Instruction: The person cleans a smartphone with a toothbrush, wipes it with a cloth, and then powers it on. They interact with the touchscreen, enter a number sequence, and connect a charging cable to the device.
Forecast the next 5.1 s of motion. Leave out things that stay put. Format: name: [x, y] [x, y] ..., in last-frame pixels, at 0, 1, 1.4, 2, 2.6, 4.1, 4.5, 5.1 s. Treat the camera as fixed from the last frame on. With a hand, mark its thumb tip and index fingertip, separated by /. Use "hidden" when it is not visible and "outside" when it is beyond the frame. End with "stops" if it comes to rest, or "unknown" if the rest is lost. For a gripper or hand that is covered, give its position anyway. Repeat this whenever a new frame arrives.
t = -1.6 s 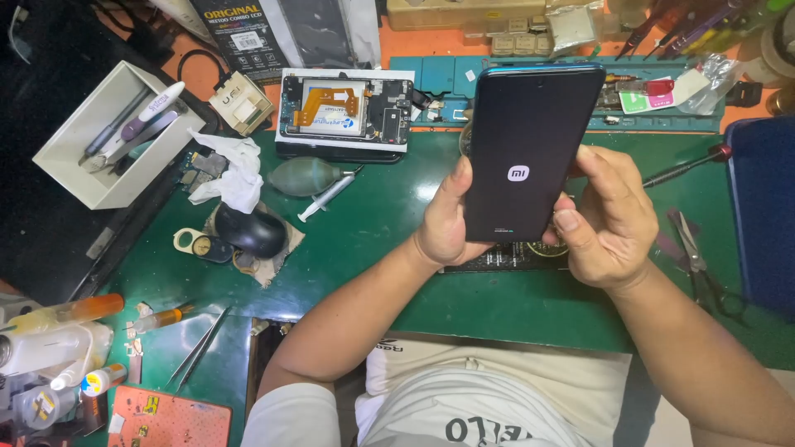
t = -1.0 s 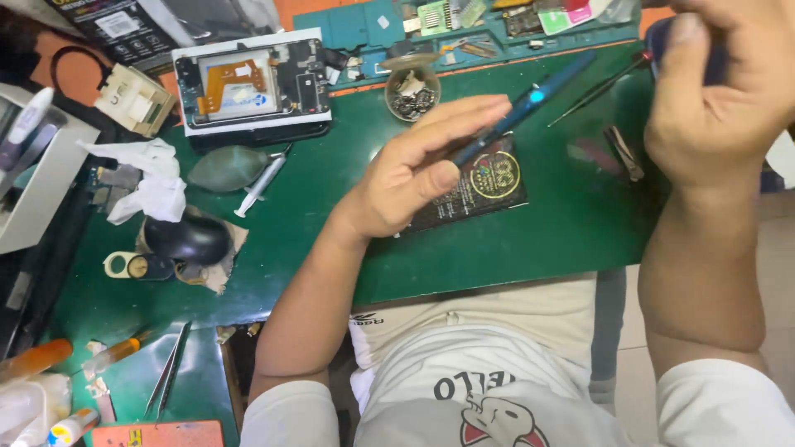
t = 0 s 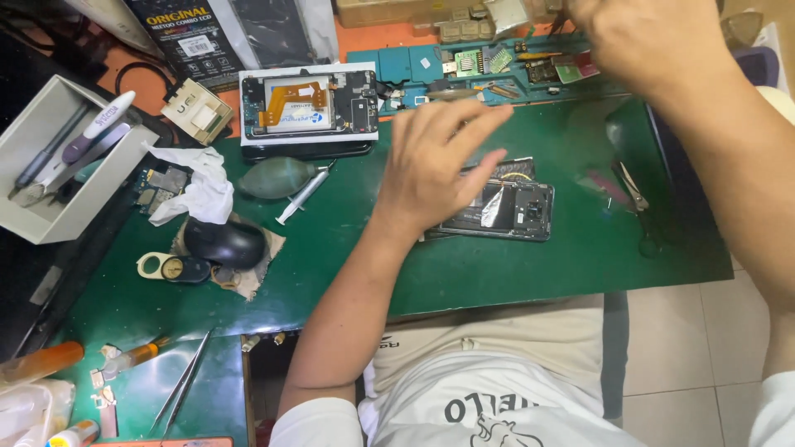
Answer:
blue Xiaomi smartphone: [494, 210] [494, 210] [494, 210] [494, 210] [507, 203] [509, 212] [507, 199] [522, 144]
small lidded jar of screws: [453, 118] [453, 117] [456, 124] [506, 125] [632, 103] stops
left hand: [503, 158]/[503, 115] [467, 154]/[465, 135] [455, 156]/[458, 126] [470, 131]/[472, 103] [506, 254]/[522, 169] [490, 245]/[524, 163] [493, 235]/[524, 156] [492, 172]/[509, 135]
right hand: [615, 23]/[601, 23] [567, 8]/outside [485, 134]/[473, 109] [523, 142]/[518, 146] [656, 193]/[670, 184] unknown

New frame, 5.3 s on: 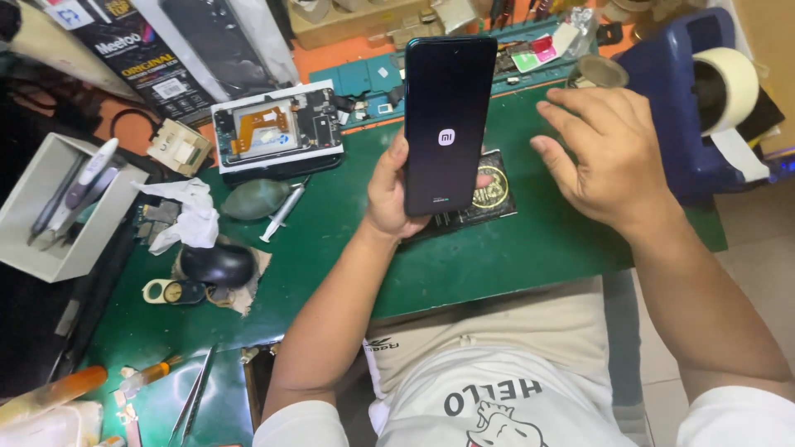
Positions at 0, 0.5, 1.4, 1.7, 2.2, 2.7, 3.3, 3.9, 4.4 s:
blue Xiaomi smartphone: [447, 124] [453, 119] [445, 141] [451, 144] [444, 141] [437, 141] [435, 150] [441, 144] [393, 127]
purple and white toothbrush: [79, 189] [79, 189] [79, 189] [79, 189] [79, 189] [79, 189] [79, 189] [79, 189] [108, 171]
left hand: [406, 140]/[451, 110] [410, 125]/[432, 137] [429, 127]/[427, 117] [435, 130]/[432, 118] [427, 127]/[427, 113] [417, 133]/[417, 119] [416, 128]/[422, 119] [415, 119]/[425, 102] [357, 122]/[395, 91]
right hand: [536, 138]/[540, 115] [480, 147]/[478, 120] [472, 147]/[484, 86] [477, 147]/[483, 91] [475, 151]/[482, 104] [477, 158]/[479, 124] [477, 180]/[473, 132] [472, 176]/[474, 135] [366, 186]/[368, 167]

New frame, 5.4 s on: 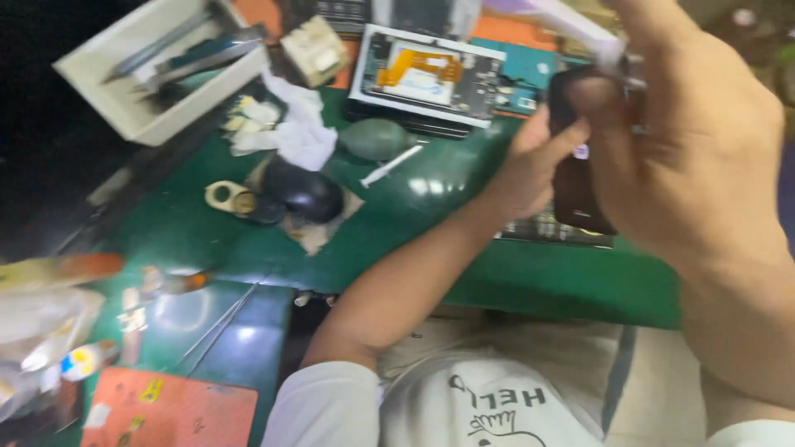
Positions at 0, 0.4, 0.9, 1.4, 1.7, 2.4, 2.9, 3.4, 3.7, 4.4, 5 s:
blue Xiaomi smartphone: [579, 149] [613, 176] [619, 171] [622, 171] [621, 166] [615, 173] [619, 181] [619, 197] [622, 209] [632, 210] [572, 172]
purple and white toothbrush: [609, 47] [694, 222] [685, 237] [682, 227] [679, 234] [707, 237] [681, 243] [704, 249] [706, 244] [733, 247] [658, 330]
left hand: [588, 121]/[590, 87] [624, 154]/[621, 113] [626, 156]/[618, 119] [625, 158]/[615, 125] [624, 152]/[612, 124] [624, 158]/[613, 124] [629, 162]/[620, 122] [630, 171]/[640, 130] [639, 185]/[654, 145] [652, 190]/[668, 149] [568, 124]/[632, 100]
right hand: [595, 86]/outside [700, 230]/[686, 198] [695, 240]/[683, 216] [693, 226]/[680, 205] [689, 235]/[678, 214] [719, 239]/[704, 212] [695, 242]/[678, 222] [724, 246]/[702, 221] [736, 235]/[713, 217] [766, 237]/[745, 216] [685, 330]/[655, 301]

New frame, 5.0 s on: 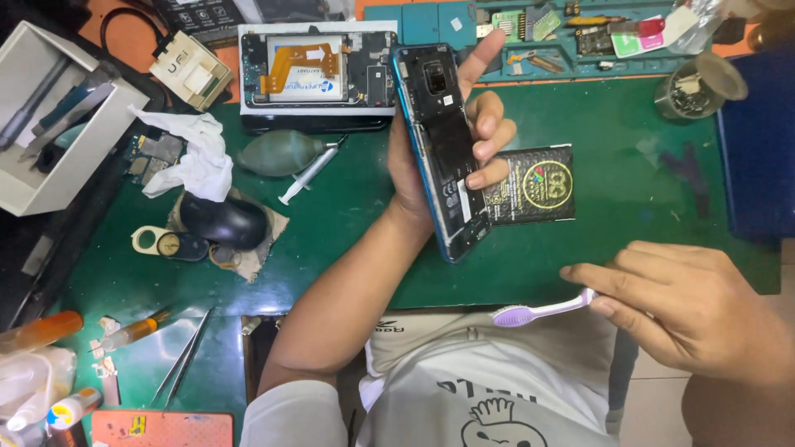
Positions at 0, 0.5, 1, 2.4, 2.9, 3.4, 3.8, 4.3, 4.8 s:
blue Xiaomi smartphone: [443, 149] [433, 150] [442, 149] [497, 136] [544, 144] [503, 170] [492, 175] stops
purple and white toothbrush: [589, 298] [599, 281] [673, 187] [660, 177] stops
left hand: [408, 101]/[500, 40] [447, 95]/[498, 60] [443, 100]/[517, 63] [471, 99]/[487, 85] [514, 106]/[528, 100] [533, 124]/[497, 105] [525, 144]/[469, 119] [470, 219]/[452, 173] [451, 234]/[443, 199]
right hand: [601, 305]/[570, 274] [594, 288]/[575, 265] [670, 203]/[681, 176] [519, 239]/[530, 223] [565, 235]/[589, 206] [535, 254]/[564, 222] [530, 258]/[555, 228] [564, 264]/[564, 252] [589, 252]/[586, 244]

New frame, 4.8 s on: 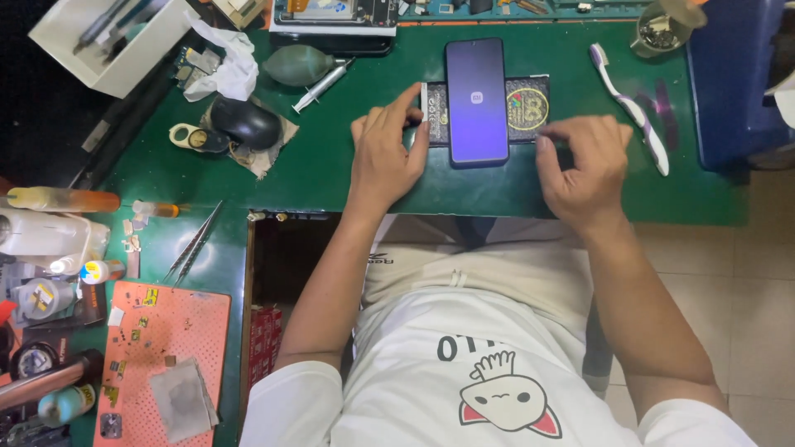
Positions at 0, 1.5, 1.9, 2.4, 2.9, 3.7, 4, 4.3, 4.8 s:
left hand: [426, 128]/[419, 87] [433, 121]/[425, 79] [430, 123]/[422, 81] [432, 125]/[424, 84] [435, 119]/[429, 87] [459, 27]/[462, 10] [458, 38]/[454, 18] [461, 41]/[457, 27] [459, 38]/[458, 29]
right hand: [541, 138]/[539, 132] [520, 134]/[526, 96] [516, 133]/[523, 96] [517, 136]/[524, 99] [519, 131]/[527, 99] [568, 38]/[561, 36] [564, 44]/[557, 43] [515, 70]/[519, 74] [513, 74]/[522, 84]

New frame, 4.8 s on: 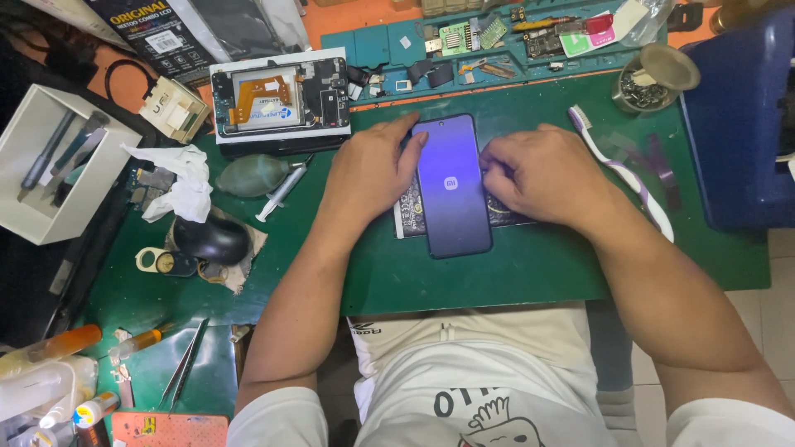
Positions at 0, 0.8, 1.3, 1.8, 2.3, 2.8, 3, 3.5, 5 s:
blue Xiaomi smartphone: [452, 185] [452, 185] [452, 185] [452, 185] [452, 185] [481, 147] [478, 135] [448, 101] [480, 94]
left hand: [420, 135]/[419, 118] [421, 138]/[422, 117] [423, 140]/[416, 114] [420, 137]/[413, 116] [419, 131]/[416, 122] [459, 172]/[458, 125] [453, 160]/[464, 142] [437, 141]/[442, 118] [441, 144]/[447, 104]
right hand: [488, 164]/[498, 172] [504, 145]/[505, 140] [648, 66]/[675, 42] [565, 86]/[576, 83] [472, 151]/[481, 142] [538, 117]/[538, 108] [543, 112]/[541, 111] [485, 158]/[482, 133] [496, 144]/[504, 131]

